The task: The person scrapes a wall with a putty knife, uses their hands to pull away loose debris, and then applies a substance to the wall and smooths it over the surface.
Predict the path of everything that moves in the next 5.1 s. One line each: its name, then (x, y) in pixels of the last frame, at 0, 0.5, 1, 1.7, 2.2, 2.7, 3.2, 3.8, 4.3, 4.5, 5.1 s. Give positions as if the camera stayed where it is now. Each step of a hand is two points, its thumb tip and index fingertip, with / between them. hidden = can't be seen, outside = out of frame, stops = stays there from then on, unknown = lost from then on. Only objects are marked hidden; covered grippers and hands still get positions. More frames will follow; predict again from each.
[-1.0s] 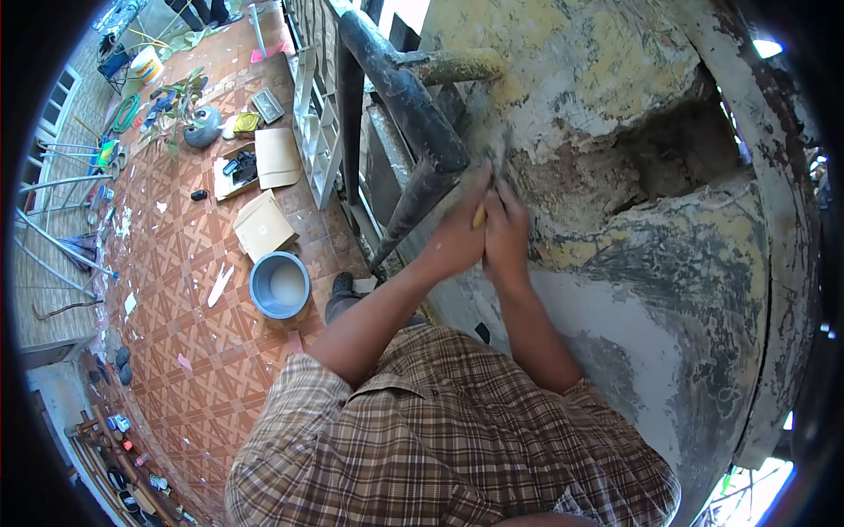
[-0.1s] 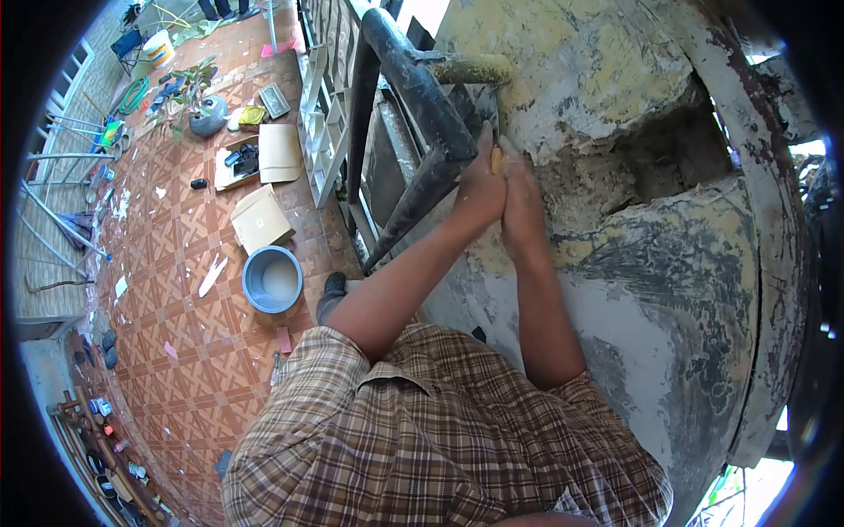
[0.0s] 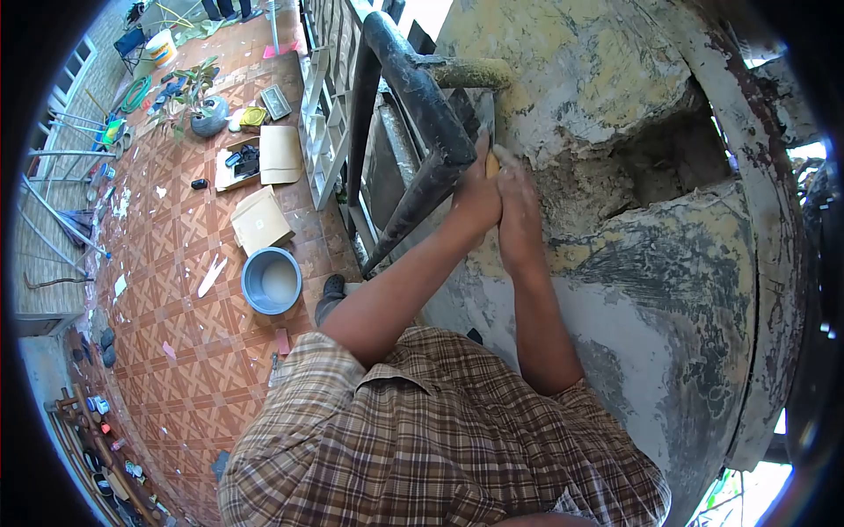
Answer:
putty knife with yellow-orange handle: (491, 145) (488, 144) (474, 219) (261, 37) outside outside hidden hidden hidden hidden hidden
left hand: (504, 164)/(487, 138) (508, 176)/(489, 140) (470, 261)/(464, 216) (244, 47)/(243, 40) outside outside outside (455, 6)/(453, 12) outside/(444, 2) outside/(462, 4) (471, 15)/(475, 26)
right hand: (506, 172)/(498, 152) (507, 189)/(515, 165) (541, 184)/(534, 169) (450, 147)/(471, 125) (465, 127)/(482, 124) (470, 141)/(480, 134) stops

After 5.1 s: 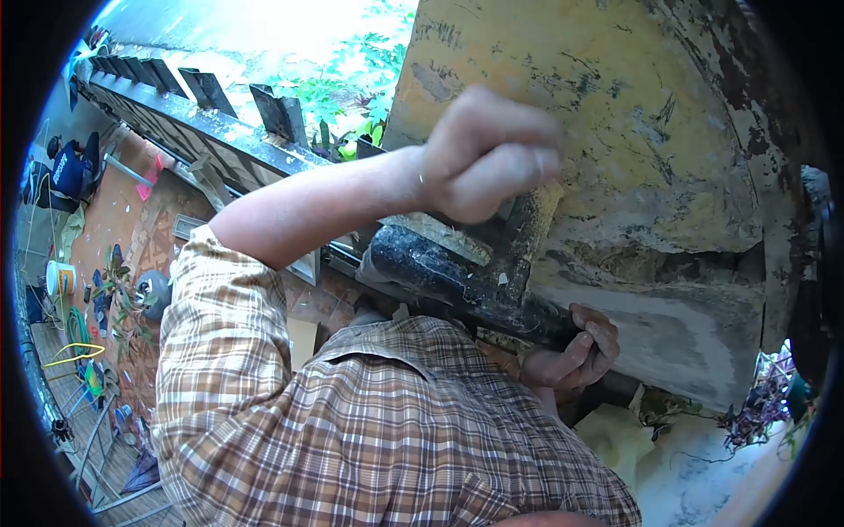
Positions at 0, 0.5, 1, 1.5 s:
left hand: (538, 189)/(541, 193) (527, 171)/(528, 180) (529, 200)/(516, 202) (522, 74)/(499, 124)

